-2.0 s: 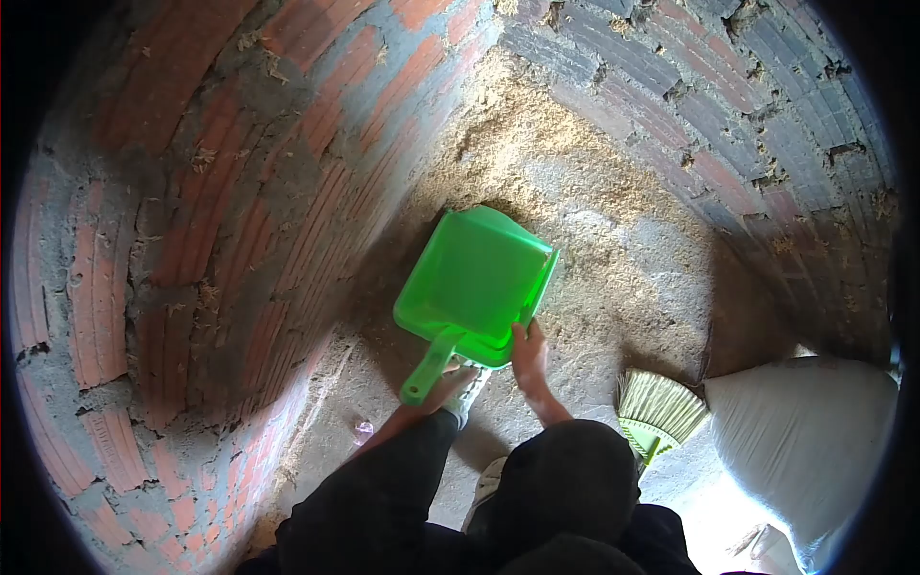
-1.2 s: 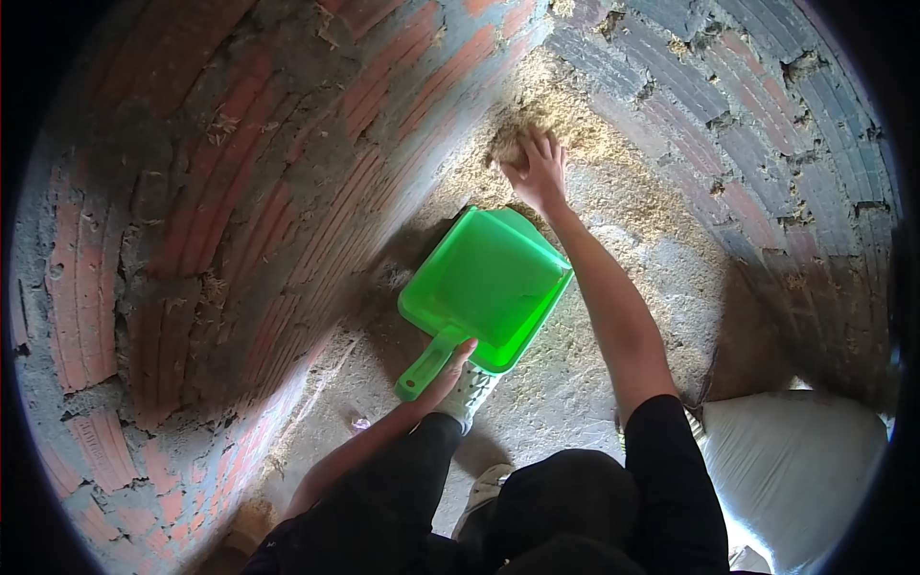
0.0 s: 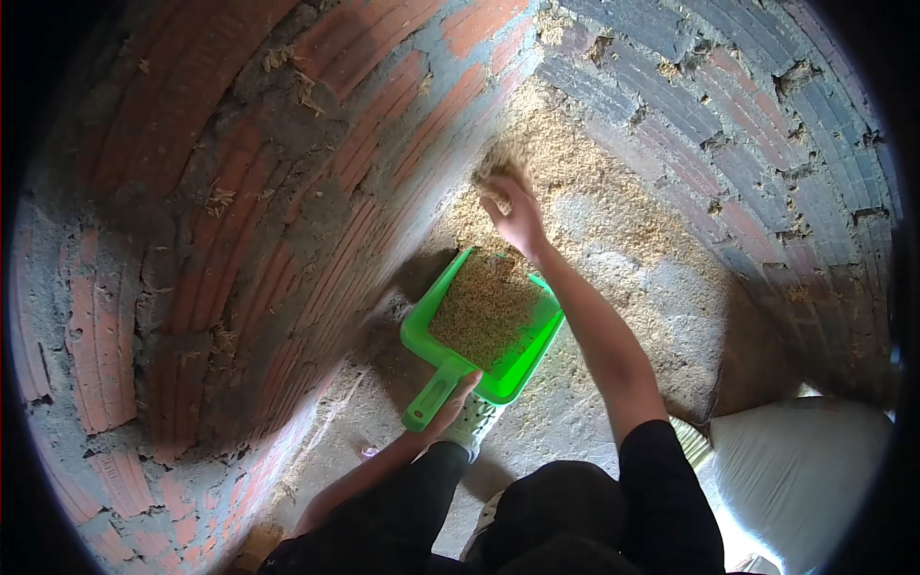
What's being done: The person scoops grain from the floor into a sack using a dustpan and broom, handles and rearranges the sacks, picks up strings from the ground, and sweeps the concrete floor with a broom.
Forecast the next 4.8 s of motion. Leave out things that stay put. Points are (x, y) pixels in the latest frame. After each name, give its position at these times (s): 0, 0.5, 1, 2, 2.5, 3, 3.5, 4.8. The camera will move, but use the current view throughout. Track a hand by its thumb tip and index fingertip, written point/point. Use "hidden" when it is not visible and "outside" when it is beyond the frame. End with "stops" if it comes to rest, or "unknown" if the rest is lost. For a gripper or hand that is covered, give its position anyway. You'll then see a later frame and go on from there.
green plastic dustpan: (482, 322) (481, 324) (482, 328) (459, 336) (460, 336) (461, 336) (457, 334) hidden
left hand: (481, 375)/(472, 375) (480, 375)/(466, 369) (472, 372)/(466, 372) (446, 380)/(396, 348) (447, 380)/(394, 348) (445, 381)/(397, 349) (429, 381)/(420, 368) unknown
right hand: (494, 193)/(499, 173) (482, 224)/(483, 194) (475, 267)/(489, 231) (476, 276)/(474, 252) (450, 255)/(456, 233) (472, 262)/(477, 241) (463, 330)/(456, 299) unknown

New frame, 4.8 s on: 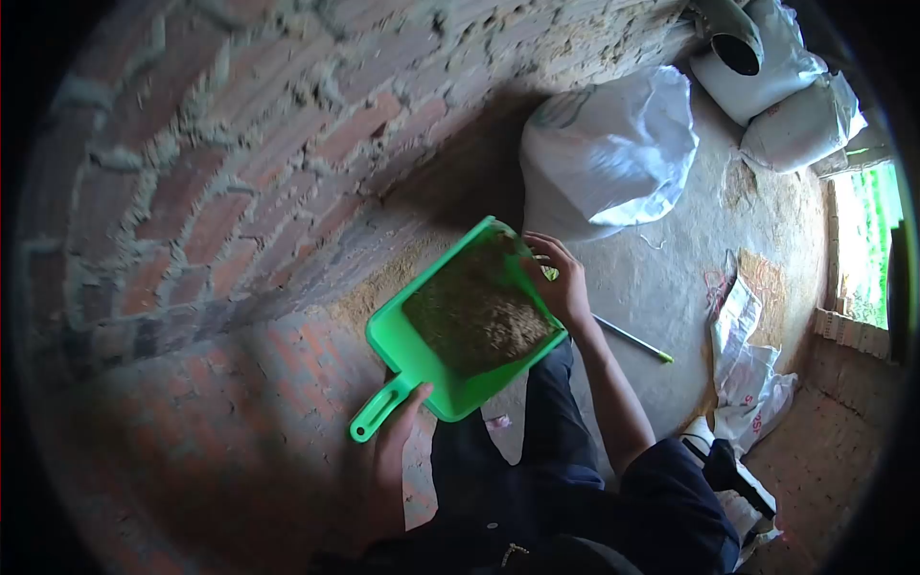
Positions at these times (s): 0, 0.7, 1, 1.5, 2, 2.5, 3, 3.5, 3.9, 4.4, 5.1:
green plastic dustpan: (463, 319) hidden hidden hidden (867, 148) hidden hidden (828, 156) (812, 150) (807, 153) (829, 144)
partly filled white grain sack: (607, 155) (607, 155) (578, 153) (589, 156) (629, 169) (612, 157) (621, 167) (608, 176) (607, 171) (609, 180) (620, 174)
left hand: (430, 381)/(415, 358) (587, 345)/(569, 309) (576, 327)/(555, 286) (554, 206)/(499, 160) (638, 141)/(625, 116) (639, 171)/(623, 147) (656, 147)/(646, 140) (658, 96)/(652, 96) (663, 87)/(651, 82) (658, 84)/(646, 80) (688, 120)/(669, 63)
right hand: (527, 265)/(530, 242) (729, 178)/(728, 172) (691, 153)/(694, 156) (678, 203)/(678, 177) (708, 220)/(742, 211) (710, 198)/(704, 188) (727, 190)/(751, 156) (717, 208)/(745, 178) (720, 239)/(735, 194) (713, 262)/(726, 211) (716, 239)/(734, 198)

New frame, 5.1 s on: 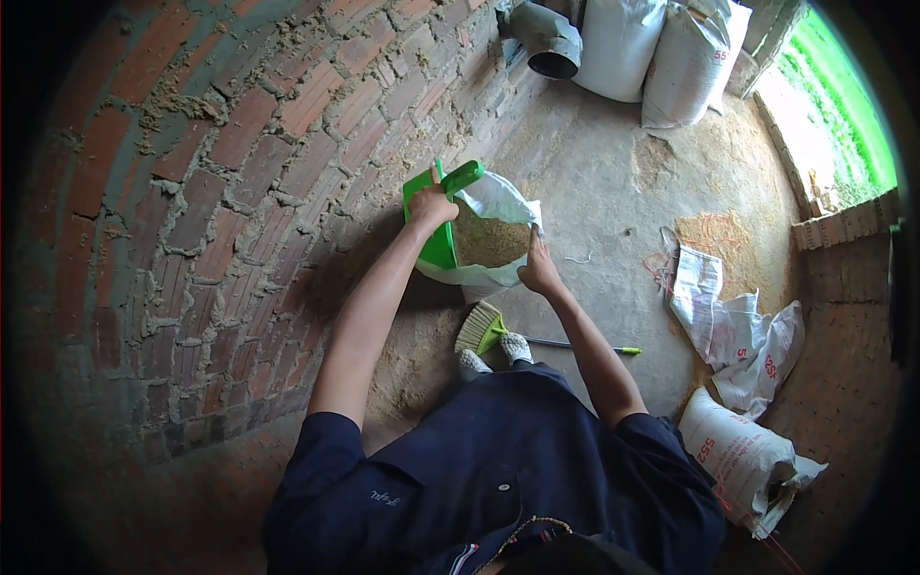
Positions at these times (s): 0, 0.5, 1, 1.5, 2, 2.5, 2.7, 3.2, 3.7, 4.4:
green plastic dustpan: (431, 218) (434, 207) (350, 280) (429, 467) (474, 497) (409, 415) (421, 375) (466, 329) stops
partly filled white grain sack: (486, 234) (481, 238) (476, 231) (450, 258) (449, 251) (455, 241) stops
left hand: (448, 208)/(428, 170) (438, 216)/(430, 170) (347, 309)/(307, 294) (426, 476)/(424, 487) (469, 499)/(449, 509) (399, 427)/(404, 430) (409, 388)/(414, 393) (428, 333)/(436, 340) (449, 283)/(417, 271) (420, 312)/(428, 313)
right hand: (526, 269)/(537, 226) (520, 245)/(529, 216) (462, 241)/(461, 249) (398, 252)/(404, 246) (414, 317)/(416, 307) (461, 293)/(462, 281) (471, 299)/(472, 288) (502, 310)/(506, 300) (472, 240)/(472, 213) (486, 182)/(466, 160)

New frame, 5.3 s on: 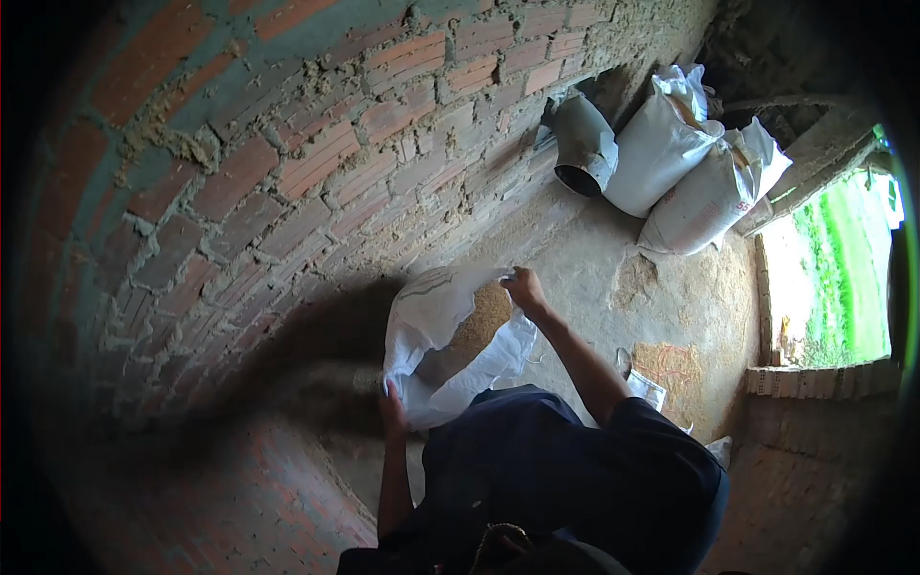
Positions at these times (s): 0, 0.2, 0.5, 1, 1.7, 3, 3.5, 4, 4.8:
partly filled white grain sack: (457, 342) (464, 343) (453, 320) (459, 325) (464, 343) (445, 300) (441, 308) (485, 289) (485, 289)
left hand: (390, 380)/(395, 384) (390, 371)/(389, 380) (370, 334)/(385, 338) (371, 333)/(384, 342) (374, 365)/(364, 365) (350, 305)/(348, 301) (398, 289)/(372, 276) (627, 318)/(632, 281) (685, 391)/(686, 387)
right hand: (505, 281)/(511, 275) (524, 302)/(529, 297) (513, 265)/(518, 252) (521, 261)/(525, 248) (535, 298)/(547, 294) (555, 324)/(559, 324) (555, 423)/(554, 427) (596, 444)/(591, 447) (625, 497)/(619, 497)

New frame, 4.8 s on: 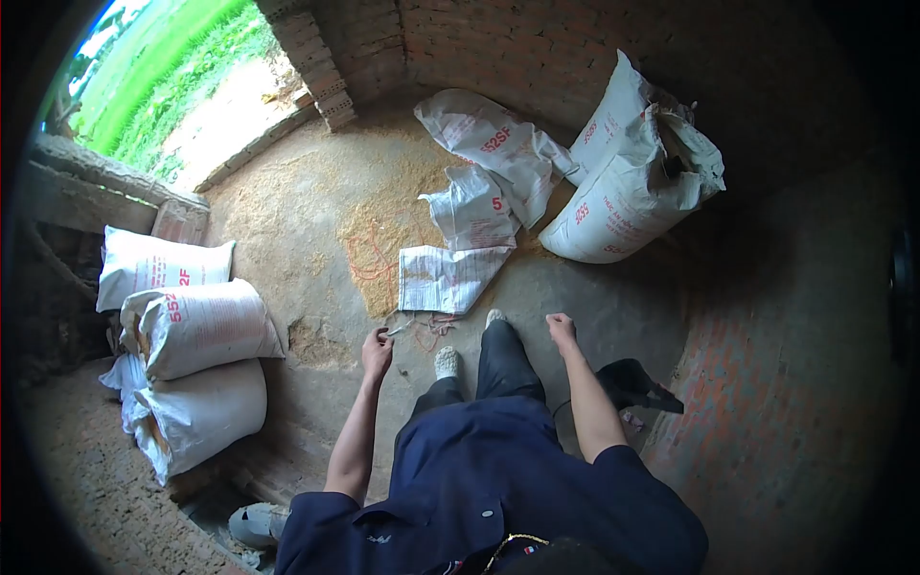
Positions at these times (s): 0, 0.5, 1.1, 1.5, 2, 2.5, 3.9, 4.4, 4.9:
empty white sacking with red stripes: (460, 241) (460, 241) (466, 231) (465, 210) (399, 147) (365, 70) (332, 211) (313, 451) (373, 509)
empty white sack with red print: (492, 144) (492, 144) (515, 170) (519, 120) (515, 95) (549, 81) (435, 199) (313, 392) (313, 512)
left hand: (392, 337)/(386, 331) (455, 250)/(441, 262) (467, 210)/(463, 214) (462, 197)/(459, 200) (375, 118)/(368, 112) (352, 42)/(337, 40) (309, 222)/(306, 236) (227, 488)/(218, 485) (360, 527)/(364, 531)
right hand: (546, 316)/(549, 318) (539, 258)/(537, 263) (530, 195)/(530, 199) (543, 108)/(547, 110) (557, 62)/(563, 71) (588, 19)/(590, 12) (358, 170)/(334, 162) (436, 190)/(428, 192) (545, 239)/(549, 239)

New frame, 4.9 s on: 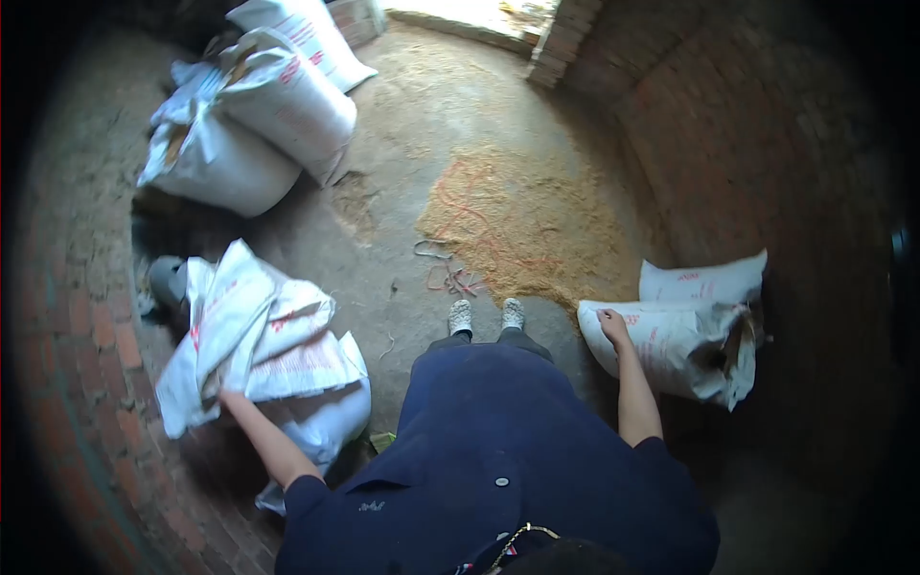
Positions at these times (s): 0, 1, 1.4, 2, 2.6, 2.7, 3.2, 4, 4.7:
empty white sacking with red stripes: (273, 359) hidden hidden hidden hidden hidden hidden hidden (417, 372)
empty white sack with red print: (237, 319) hidden hidden hidden hidden hidden hidden hidden (493, 321)
full open white grain sack with red print: (673, 349) (673, 349) (673, 349) (673, 349) (684, 338) (678, 338) (678, 343) (657, 356) (651, 371)
left hand: (255, 364)/(254, 369) (560, 238)/(555, 233) (675, 317)/(672, 311) (689, 329)/(695, 311) (718, 337)/(710, 314) (723, 338)/(713, 303) (709, 339)/(704, 322) (684, 308)/(676, 303) (659, 328)/(650, 328)
right hand: (597, 311)/(599, 314) (714, 364)/(708, 369) (708, 357)/(705, 364) (591, 437)/(586, 439) (726, 389)/(724, 390) (719, 384)/(716, 383) (718, 389)/(715, 393) (695, 432)/(686, 438) unknown

